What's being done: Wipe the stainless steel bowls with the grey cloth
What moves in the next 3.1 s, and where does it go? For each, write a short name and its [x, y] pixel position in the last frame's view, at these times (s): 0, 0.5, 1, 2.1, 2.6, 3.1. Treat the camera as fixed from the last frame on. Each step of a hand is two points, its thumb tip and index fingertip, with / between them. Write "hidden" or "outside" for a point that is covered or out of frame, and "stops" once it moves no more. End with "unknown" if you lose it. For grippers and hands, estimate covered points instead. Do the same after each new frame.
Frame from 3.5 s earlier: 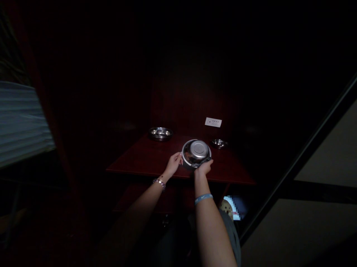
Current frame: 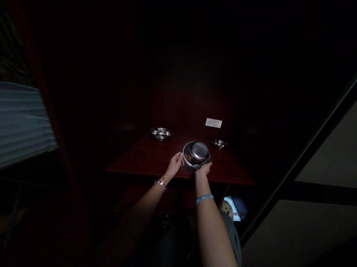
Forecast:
stainless steel bowl: [197, 154] [196, 155] [197, 154] [190, 155] [193, 152] [188, 157]
left hand: [184, 155]/[185, 160] [184, 156]/[183, 162] [182, 153]/[184, 160] [176, 150]/[181, 151] [182, 154]/[186, 156] [175, 150]/[180, 152]

